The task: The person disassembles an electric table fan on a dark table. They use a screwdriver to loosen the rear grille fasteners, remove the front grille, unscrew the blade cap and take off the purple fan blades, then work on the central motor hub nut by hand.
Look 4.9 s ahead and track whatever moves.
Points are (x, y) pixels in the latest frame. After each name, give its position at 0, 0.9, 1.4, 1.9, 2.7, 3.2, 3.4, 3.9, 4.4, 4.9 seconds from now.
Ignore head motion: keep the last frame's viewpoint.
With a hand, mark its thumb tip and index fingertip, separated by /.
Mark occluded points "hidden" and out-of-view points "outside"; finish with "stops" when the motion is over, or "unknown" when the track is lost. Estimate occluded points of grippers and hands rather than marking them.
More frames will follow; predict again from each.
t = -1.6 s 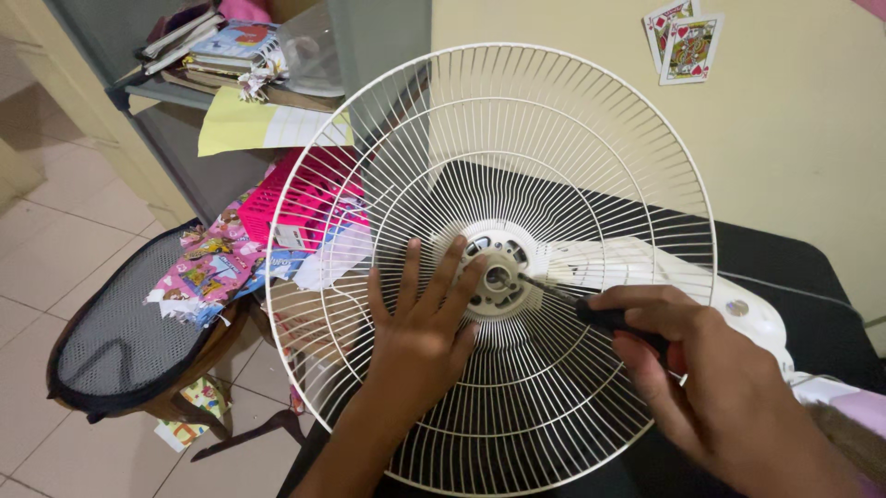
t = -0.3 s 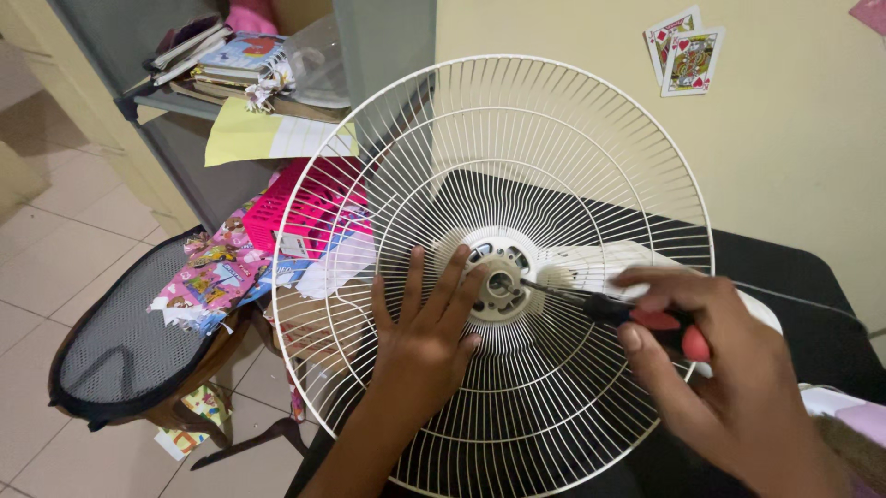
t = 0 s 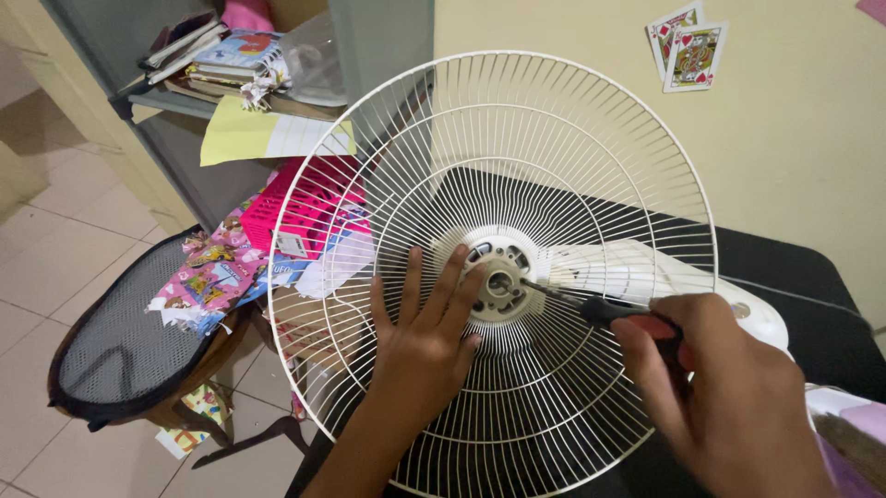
left hand: (482, 340)/(482, 272) (481, 342)/(481, 272) (481, 341)/(478, 274) (480, 343)/(478, 273) (479, 341)/(477, 272) (480, 343)/(476, 273) (479, 342)/(475, 272) (481, 346)/(441, 264) stops
right hand: (629, 343)/(663, 319) (626, 355)/(649, 334) (653, 339)/(691, 295) (615, 374)/(628, 330) (625, 365)/(656, 301) (629, 364)/(651, 310) (625, 360)/(669, 292) (630, 357)/(660, 290) (626, 373)/(634, 328) (634, 348)/(670, 304)

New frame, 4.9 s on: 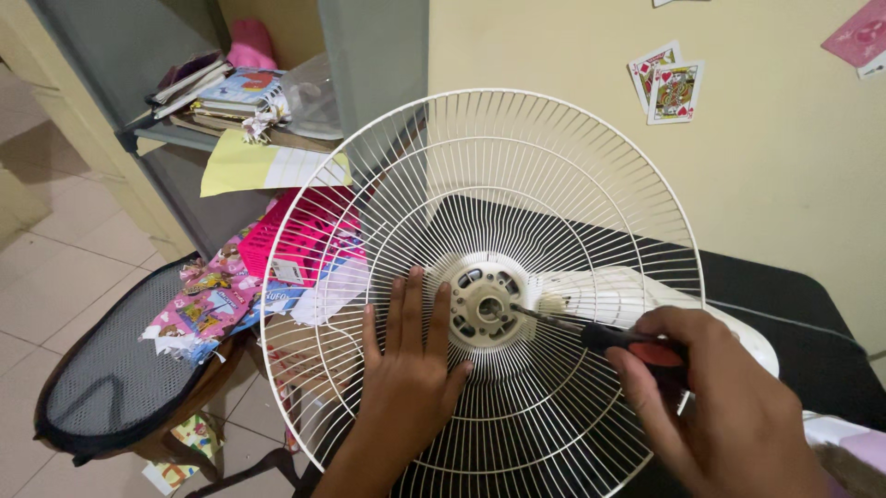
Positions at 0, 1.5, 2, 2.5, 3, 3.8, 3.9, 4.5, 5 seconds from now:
black and red screwdriver: (604, 339) (539, 383) (520, 424) (513, 439) (510, 450) stops
left hand: (472, 365)/(438, 285) (459, 342)/(446, 299) (464, 346)/(444, 299) (465, 348)/(451, 306) (461, 350)/(433, 291) stops
right hand: (622, 366)/(654, 323) (563, 367)/(572, 360) (557, 442)/(543, 411) (529, 463)/(520, 417) (479, 342)/(508, 288) (478, 348)/(483, 279) (469, 348)/(486, 280) (468, 337)/(485, 280) (489, 340)/(492, 288)

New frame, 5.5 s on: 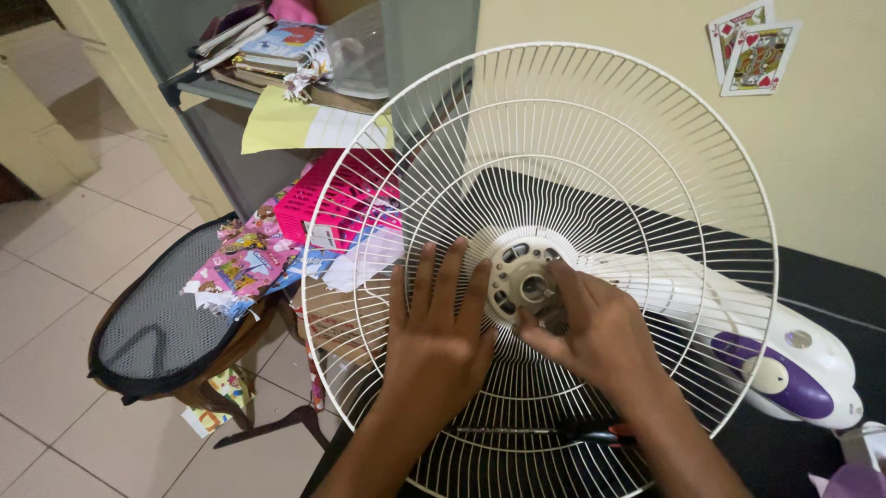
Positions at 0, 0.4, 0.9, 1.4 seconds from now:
right hand: (518, 318)/(546, 267) (516, 309)/(552, 267) (521, 330)/(545, 262) (499, 306)/(524, 251)

